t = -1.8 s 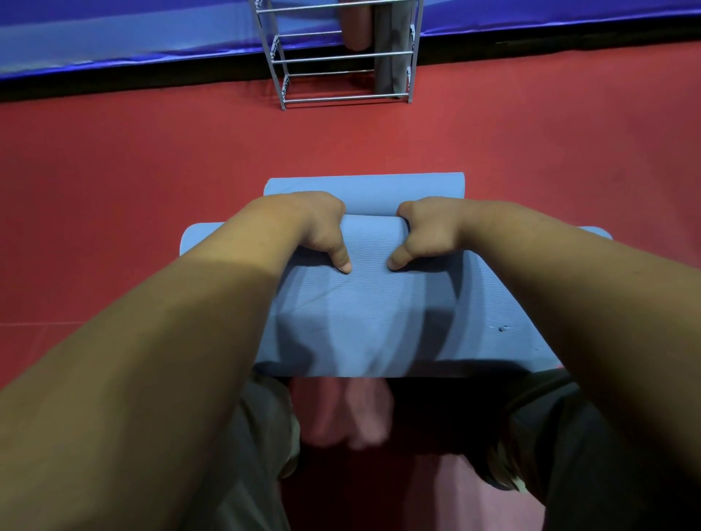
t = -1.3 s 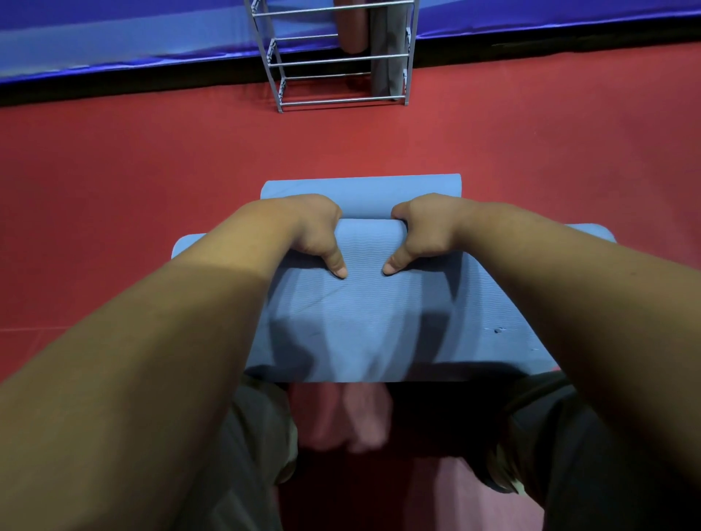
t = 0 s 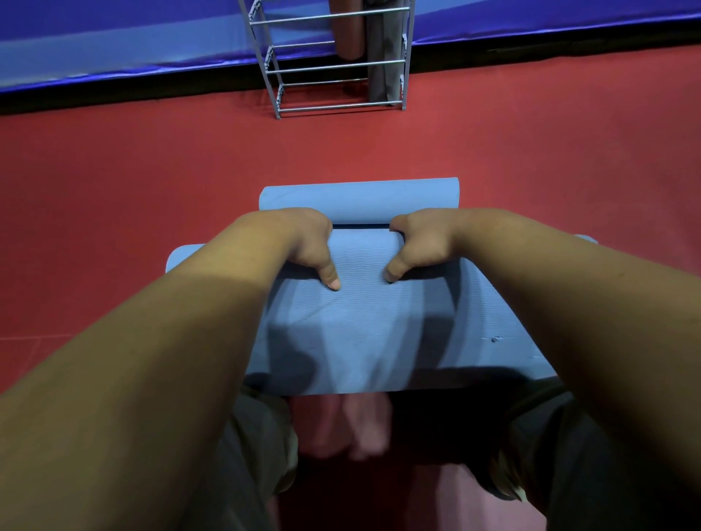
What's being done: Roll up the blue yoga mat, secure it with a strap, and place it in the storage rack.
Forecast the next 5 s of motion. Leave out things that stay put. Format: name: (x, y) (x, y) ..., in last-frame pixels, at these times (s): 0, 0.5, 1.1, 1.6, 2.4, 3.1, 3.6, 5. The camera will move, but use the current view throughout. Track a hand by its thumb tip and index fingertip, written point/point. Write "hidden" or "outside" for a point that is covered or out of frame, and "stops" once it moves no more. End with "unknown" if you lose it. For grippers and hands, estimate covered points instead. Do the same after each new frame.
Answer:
blue yoga mat: (364, 279) (362, 279) (363, 281) (358, 283) (357, 284) (354, 284) (357, 305) (372, 284)
left hand: (336, 288)/(317, 256) (335, 287)/(314, 257) (340, 289)/(318, 262) (329, 291)/(314, 250) (326, 292)/(320, 261) (330, 296)/(317, 254) (322, 317)/(315, 275) (345, 298)/(337, 262)
right hand: (385, 280)/(397, 247) (386, 278)/(393, 241) (385, 280)/(397, 254) (378, 281)/(399, 250) (380, 276)/(401, 260) (370, 255)/(385, 255) (389, 325)/(410, 294) (387, 293)/(403, 259)

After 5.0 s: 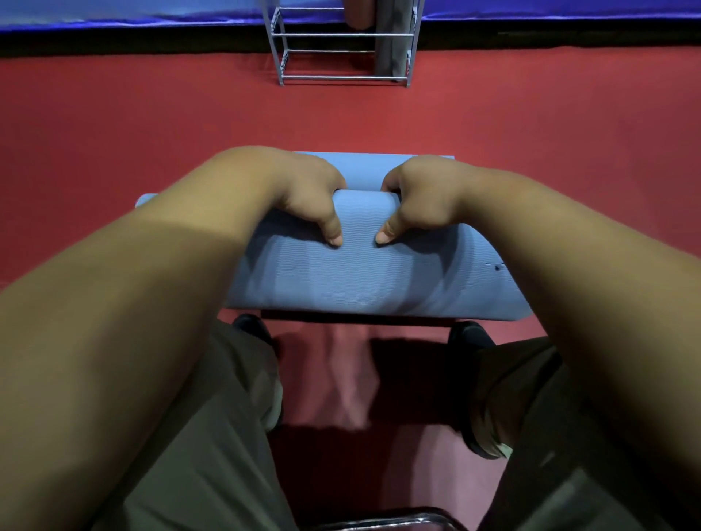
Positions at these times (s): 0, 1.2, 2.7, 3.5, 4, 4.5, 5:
left hand: (337, 246)/(331, 214) (355, 252)/(342, 199) (345, 262)/(350, 199) (343, 252)/(347, 196) (339, 262)/(343, 204) (344, 252)/(338, 217) (347, 255)/(350, 202)
right hand: (376, 243)/(393, 215) (383, 245)/(400, 221) (371, 255)/(382, 224) (374, 254)/(394, 222) (371, 251)/(388, 221) (370, 254)/(382, 207) (364, 251)/(383, 222)

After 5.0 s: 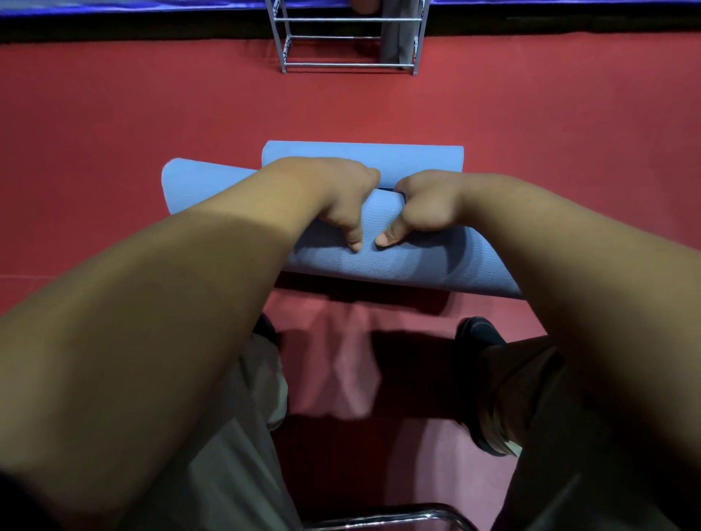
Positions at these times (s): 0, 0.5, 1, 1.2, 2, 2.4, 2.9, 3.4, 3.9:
left hand: (358, 252)/(361, 197) (363, 247)/(361, 194) (366, 254)/(364, 214) (373, 255)/(370, 212) (365, 243)/(361, 195) (366, 243)/(362, 195) (356, 249)/(358, 191) (360, 249)/(357, 197) (352, 243)/(347, 198)
right hand: (376, 248)/(395, 217) (382, 244)/(382, 206) (385, 254)/(387, 199) (388, 259)/(390, 211) (388, 249)/(396, 205) (387, 247)/(399, 208) (380, 243)/(398, 211) (387, 247)/(400, 210) (391, 251)/(395, 198)

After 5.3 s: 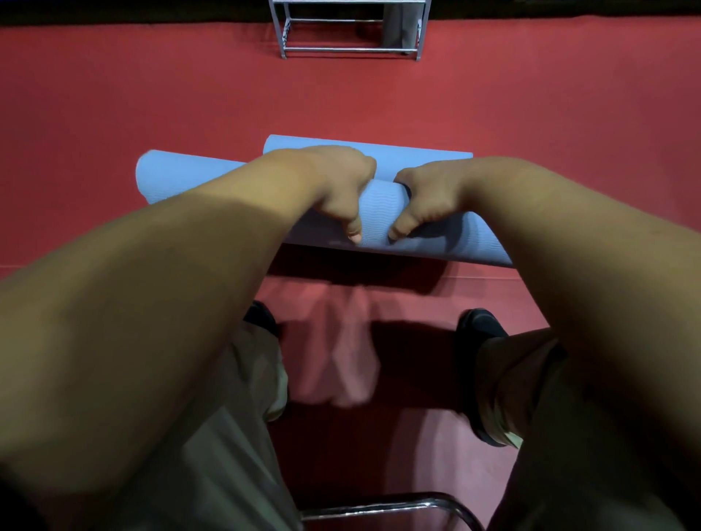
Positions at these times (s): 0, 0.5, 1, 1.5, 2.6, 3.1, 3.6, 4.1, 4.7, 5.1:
left hand: (359, 243)/(352, 189) (359, 243)/(358, 181) (362, 234)/(356, 173) (361, 236)/(361, 183) (365, 236)/(357, 187) (359, 230)/(357, 171) (361, 236)/(362, 176) (358, 233)/(350, 176) (358, 244)/(358, 172) (368, 241)/(355, 196)
right hand: (391, 243)/(400, 201) (386, 238)/(411, 207) (393, 237)/(409, 194) (384, 240)/(403, 200) (392, 243)/(411, 205) (385, 237)/(400, 187) (384, 241)/(402, 206) (381, 228)/(395, 190) (388, 238)/(399, 202) (387, 250)/(394, 188)

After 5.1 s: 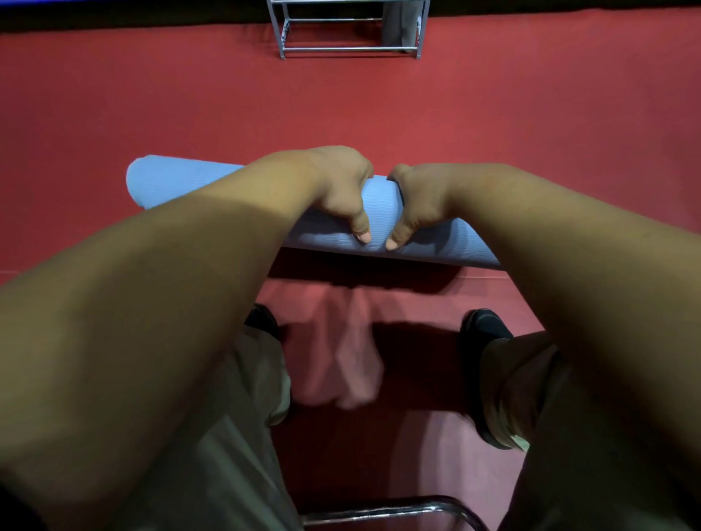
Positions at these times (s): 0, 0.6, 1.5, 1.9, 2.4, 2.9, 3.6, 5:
left hand: (368, 243)/(355, 198) (360, 234)/(365, 158) (357, 242)/(360, 175) (360, 227)/(355, 173) (361, 237)/(358, 178) (357, 237)/(357, 177) (357, 250)/(361, 176) (366, 239)/(358, 184)
right hand: (388, 252)/(394, 188) (383, 226)/(417, 199) (382, 234)/(403, 200) (375, 225)/(392, 181) (381, 233)/(397, 196) (382, 231)/(392, 192) (385, 241)/(407, 214) (386, 249)/(397, 190)

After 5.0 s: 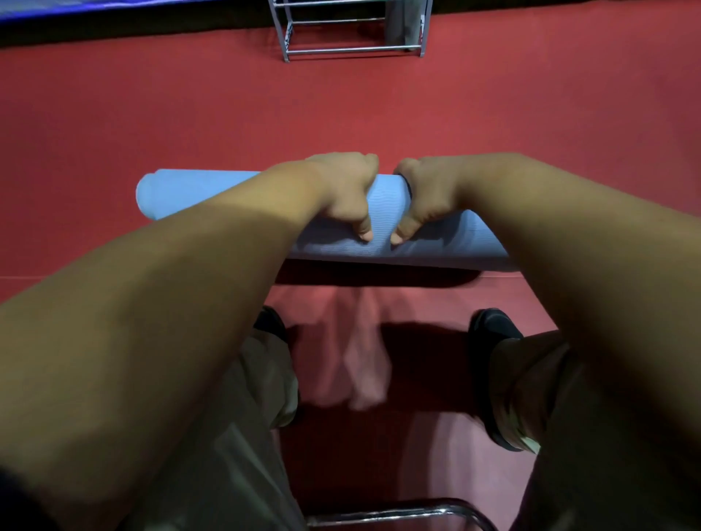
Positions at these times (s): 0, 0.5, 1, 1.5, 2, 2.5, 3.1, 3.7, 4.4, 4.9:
blue yoga mat: (383, 218) (383, 220) (383, 225) (380, 229) stops
left hand: (369, 240)/(360, 185) (361, 250)/(359, 178) (367, 245)/(358, 203) (367, 244)/(354, 195) (369, 250)/(361, 194) (372, 250)/(349, 207) (361, 253)/(364, 193) (365, 254)/(360, 203) (367, 255)/(357, 207) (366, 257)/(364, 198)
right hand: (389, 249)/(400, 190) (400, 241)/(417, 209) (402, 252)/(406, 203) (394, 248)/(405, 210) (396, 253)/(414, 221) (394, 252)/(395, 192) (387, 248)/(409, 222) (396, 256)/(405, 222) (395, 259)/(400, 211) (395, 252)/(405, 219)

